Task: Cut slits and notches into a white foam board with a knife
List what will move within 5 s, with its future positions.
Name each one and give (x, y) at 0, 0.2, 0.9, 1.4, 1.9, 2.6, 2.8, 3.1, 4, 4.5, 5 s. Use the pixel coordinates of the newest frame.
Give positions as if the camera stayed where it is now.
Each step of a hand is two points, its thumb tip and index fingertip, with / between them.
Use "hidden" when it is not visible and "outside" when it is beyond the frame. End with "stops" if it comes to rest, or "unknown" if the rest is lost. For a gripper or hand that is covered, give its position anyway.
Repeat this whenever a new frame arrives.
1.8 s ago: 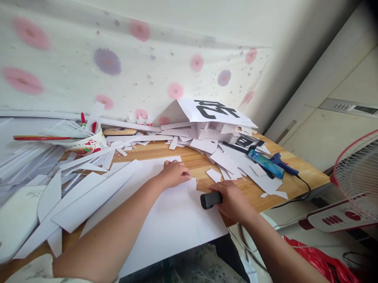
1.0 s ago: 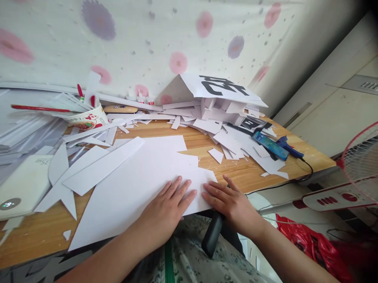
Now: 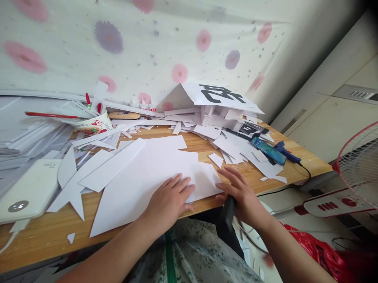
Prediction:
black utility knife: (229, 209) (273, 182) (216, 164) (214, 163) (209, 170) (216, 184) (219, 193) (223, 202) (233, 232) (234, 239) (222, 183)
left hand: (189, 208)/(194, 189) (191, 202)/(193, 185) (185, 201)/(193, 185) (187, 201)/(193, 186) (190, 202)/(193, 186) (189, 199)/(193, 186) (190, 198)/(194, 186) (189, 198)/(193, 185) (188, 198)/(193, 186) (188, 198)/(193, 186) (192, 197)/(193, 186)
right hand: (221, 195)/(218, 188) (246, 170)/(236, 168) (199, 157)/(199, 155) (196, 158)/(197, 156) (194, 163)/(193, 159) (199, 176)/(198, 171) (202, 182)/(201, 177) (205, 189)/(203, 183) (213, 209)/(210, 200) (214, 213)/(210, 203) (213, 171)/(212, 158)

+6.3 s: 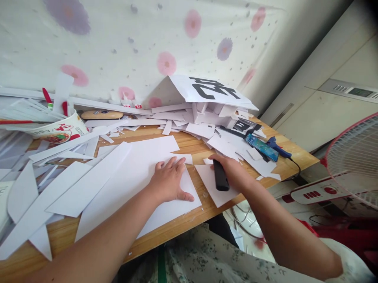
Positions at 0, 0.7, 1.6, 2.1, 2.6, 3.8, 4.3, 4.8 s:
large notched white foam board: (142, 193) (142, 193) (142, 193) (142, 193) (142, 193) (142, 193) (150, 200) (145, 198)
black utility knife: (220, 174) (228, 149) (212, 159) (217, 156) (213, 159) (223, 149) (234, 208) (198, 178)
small rectangular foam offcut: (216, 186) (225, 148) stops
left hand: (193, 199)/(186, 163) (187, 186)/(184, 168) (186, 191)/(183, 171) (187, 192)/(182, 171) (187, 192)/(182, 171) (182, 175)/(180, 164) (188, 159)/(183, 157) (147, 187)/(147, 177)
right hand: (215, 168)/(208, 161) (207, 151)/(203, 148) (194, 163)/(190, 159) (197, 162)/(195, 159) (194, 164)/(190, 158) (203, 150)/(202, 147) (211, 190)/(208, 178) (198, 174)/(189, 162)

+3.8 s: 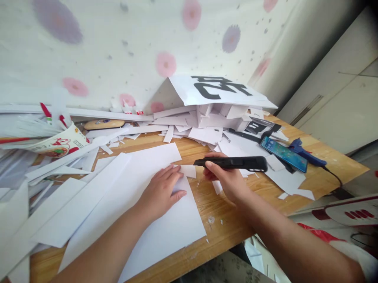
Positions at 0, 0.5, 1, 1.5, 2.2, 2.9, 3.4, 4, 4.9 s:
large notched white foam board: (139, 212) (148, 219) (143, 216) (159, 218) (126, 231) (136, 216) (132, 217) (129, 217) (135, 217)
black utility knife: (232, 163) (250, 250) (202, 197) (262, 205) (276, 251) outside hidden hidden hidden
left hand: (183, 191)/(182, 177) (190, 171)/(185, 169) (140, 211)/(142, 197) (120, 201)/(117, 171) (20, 115)/(59, 137) (66, 114)/(92, 131) (64, 112)/(89, 132) (61, 113)/(88, 133) (93, 125)/(105, 139)
right hand: (206, 164)/(206, 159) (218, 218)/(213, 201) (201, 192)/(191, 177) (223, 192)/(237, 153) (256, 240)/(241, 150) unknown

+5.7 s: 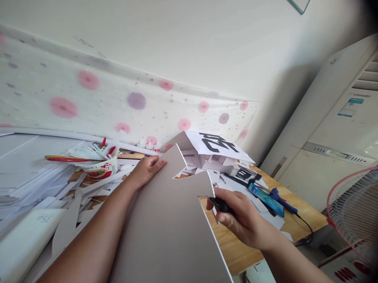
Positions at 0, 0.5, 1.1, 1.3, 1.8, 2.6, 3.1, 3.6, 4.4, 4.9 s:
large notched white foam board: (167, 228) (167, 230) (170, 233) (169, 232) (169, 230) (170, 230) (168, 230) (165, 224) (197, 249) (189, 246)
black utility knife: (220, 205) (214, 202) (217, 209) (219, 208) (215, 208) (220, 211) (218, 210) (249, 251) (269, 260) (259, 261)
wide tapered foam strip: hidden hidden hidden hidden hidden hidden hidden hidden (109, 219) (131, 206)
long curved foam strip: hidden hidden hidden hidden hidden hidden hidden hidden (75, 250) (78, 239)
left hand: (168, 161)/(161, 168) (169, 162)/(162, 169) (172, 162)/(162, 170) (170, 162)/(162, 170) (172, 164)/(166, 170) (173, 164)/(166, 170) (173, 163)/(166, 170) (160, 160)/(153, 166) (132, 238)/(135, 221) (136, 214)/(132, 205)
right hand: (216, 221)/(204, 205) (215, 211)/(207, 211) (224, 222)/(215, 223) (221, 219)/(214, 219) (214, 217)/(215, 220) (217, 218)/(216, 219) (218, 221)/(214, 220) (250, 239)/(225, 234) (257, 248)/(251, 253) unknown

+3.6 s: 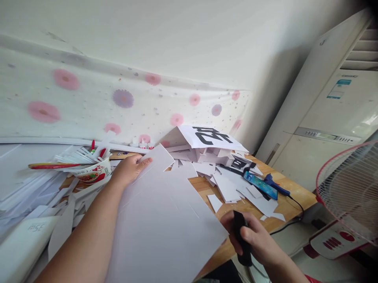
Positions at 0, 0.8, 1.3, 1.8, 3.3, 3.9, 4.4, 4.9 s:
large notched white foam board: (162, 220) (195, 239) (187, 237) (178, 236) (165, 226) (164, 221) (163, 219) (161, 218)
black utility knife: (242, 237) (262, 242) (253, 243) (244, 245) (237, 218) (232, 230) (236, 239) (234, 215)
wide tapered foam strip: hidden (103, 221) (127, 206) (106, 194) (109, 193) stops
long curved foam strip: hidden (67, 255) (72, 243) (42, 239) (62, 224) stops
leaf-shaped foam piece: (61, 231) (61, 231) (61, 231) (88, 227) (81, 224) stops
left hand: (152, 158)/(145, 165) (130, 237)/(133, 220) (133, 213)/(128, 205) (110, 203)/(106, 197) (204, 275)/(211, 241) (182, 263)/(201, 250) (165, 270)/(178, 258) outside/(213, 250)
right hand: (241, 226)/(220, 223) (251, 232)/(246, 237) unknown

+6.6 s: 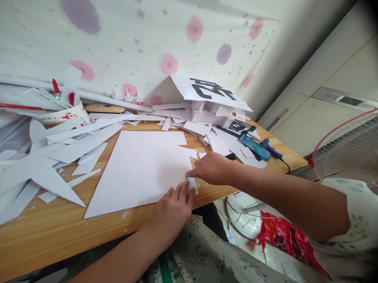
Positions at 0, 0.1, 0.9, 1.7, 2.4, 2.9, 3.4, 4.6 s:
large notched white foam board: (145, 169) (145, 169) (145, 169) (145, 169) (148, 174) (150, 178) (145, 180) (145, 180)
black utility knife: (216, 163) (215, 163) (222, 165) (226, 165) (214, 198) (219, 187) (205, 177) (200, 156)
left hand: (183, 200)/(193, 190) (182, 199)/(193, 190) (182, 199)/(193, 191) (183, 214)/(193, 197) unknown
right hand: (199, 173)/(189, 175) (199, 173)/(189, 175) (209, 172)/(194, 175) (222, 171)/(215, 156) (202, 191)/(199, 169) (211, 177)/(213, 157) (211, 166)/(211, 148) (183, 154)/(184, 150)

